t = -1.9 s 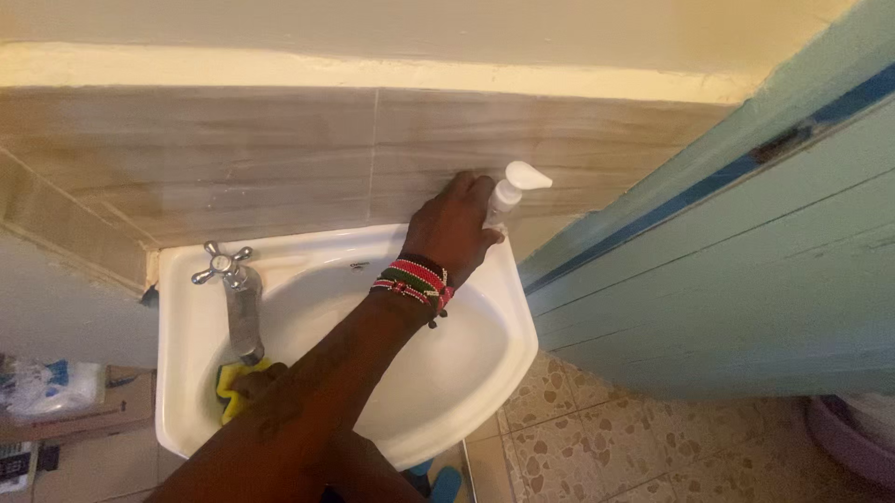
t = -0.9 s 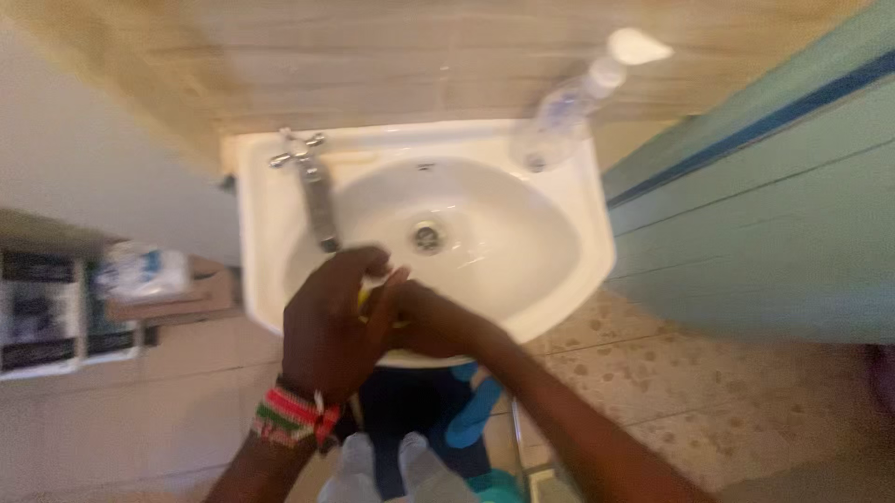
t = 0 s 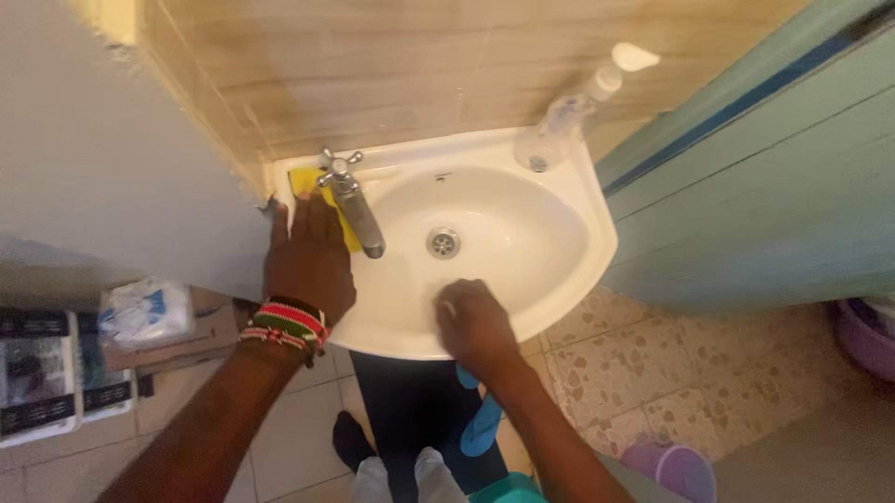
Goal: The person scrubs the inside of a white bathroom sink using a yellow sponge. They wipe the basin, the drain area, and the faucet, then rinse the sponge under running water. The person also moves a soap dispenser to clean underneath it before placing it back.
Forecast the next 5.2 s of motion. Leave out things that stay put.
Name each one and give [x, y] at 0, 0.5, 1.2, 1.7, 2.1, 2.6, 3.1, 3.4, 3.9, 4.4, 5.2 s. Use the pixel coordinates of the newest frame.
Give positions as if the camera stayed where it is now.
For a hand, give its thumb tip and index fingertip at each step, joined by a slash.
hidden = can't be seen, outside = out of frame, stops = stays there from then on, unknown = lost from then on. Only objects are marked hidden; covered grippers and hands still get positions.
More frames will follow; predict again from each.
yellow sponge: [319, 200] [310, 195] [310, 204] [318, 192] [306, 191] [312, 195] [305, 215] [305, 188] [313, 192] [317, 192] [316, 213]
left hand: [340, 256]/[325, 204] [329, 254]/[324, 210] [328, 263]/[318, 195] [325, 249]/[307, 208] [332, 248]/[308, 193] [337, 244]/[319, 194] [330, 260]/[310, 210] [325, 231]/[311, 193] [336, 242]/[326, 217] [337, 239]/[315, 188] [343, 234]/[321, 201]
right hand: [442, 303]/[443, 305] [475, 299]/[489, 313] [476, 302]/[490, 316] [478, 300]/[490, 309] stops

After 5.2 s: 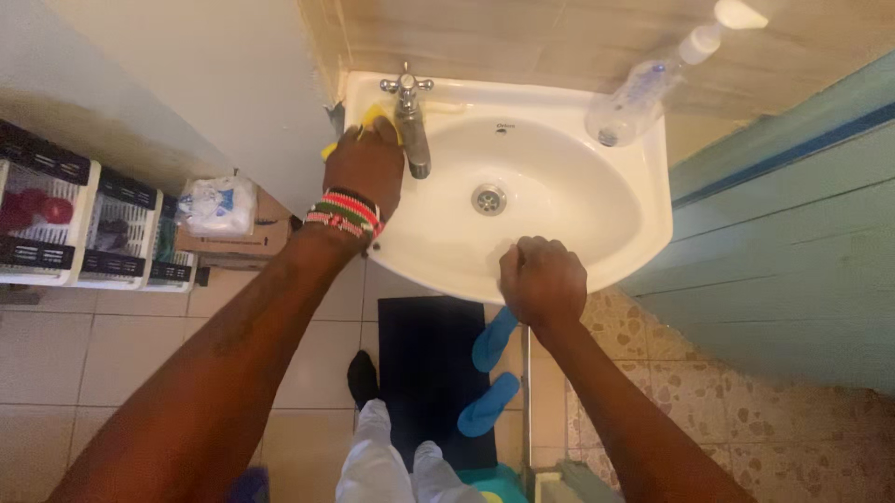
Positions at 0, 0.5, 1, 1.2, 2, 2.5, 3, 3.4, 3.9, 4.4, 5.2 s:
yellow sponge: [369, 126] [378, 223] [459, 240] [435, 211] [408, 215] [398, 199] [387, 184] [379, 175] [381, 187] [389, 250] [400, 219]
left hand: [392, 157]/[378, 118] [371, 259]/[375, 226] [437, 246]/[449, 231] [392, 227]/[399, 203] [434, 313]/[388, 195] [434, 299]/[388, 176] [427, 306]/[377, 173] [431, 310]/[373, 174] [432, 307]/[373, 180] [428, 262]/[369, 176] [430, 304]/[381, 178]
right hand: [511, 252]/[520, 269] [514, 245]/[524, 264] [509, 235]/[519, 249] [506, 239]/[513, 246] [394, 229]/[413, 205] [404, 191]/[407, 185] [389, 158]/[405, 164] [384, 164]/[408, 168] [375, 167]/[393, 162] [393, 269]/[397, 249] [385, 234]/[398, 227]

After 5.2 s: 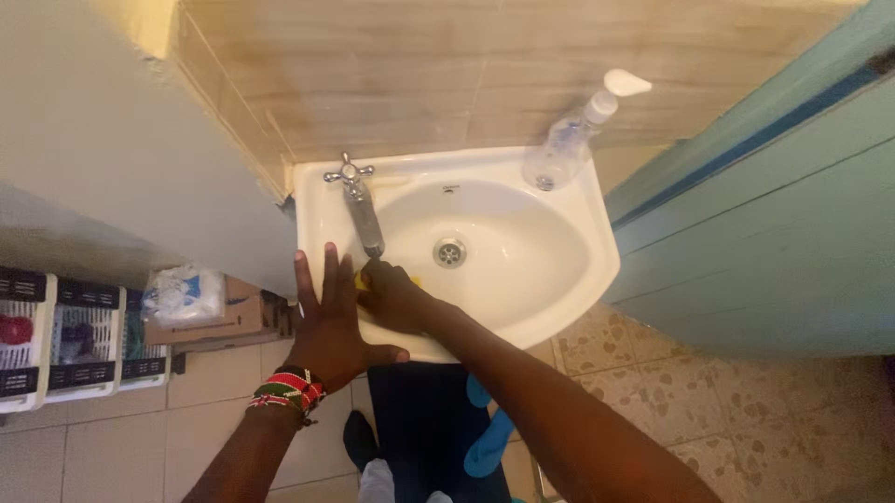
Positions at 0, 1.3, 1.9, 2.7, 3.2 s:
yellow sponge: [366, 282] [358, 283] [445, 306] [367, 300] [413, 262]
left hand: [406, 362]/[342, 251] [402, 365]/[343, 259] [401, 357]/[335, 258] [362, 304]/[348, 271] [412, 294]/[418, 290]
right hand: [355, 297]/[367, 287] [364, 286]/[363, 275] [446, 312]/[455, 306] [366, 272]/[369, 264] [389, 251]/[391, 258]

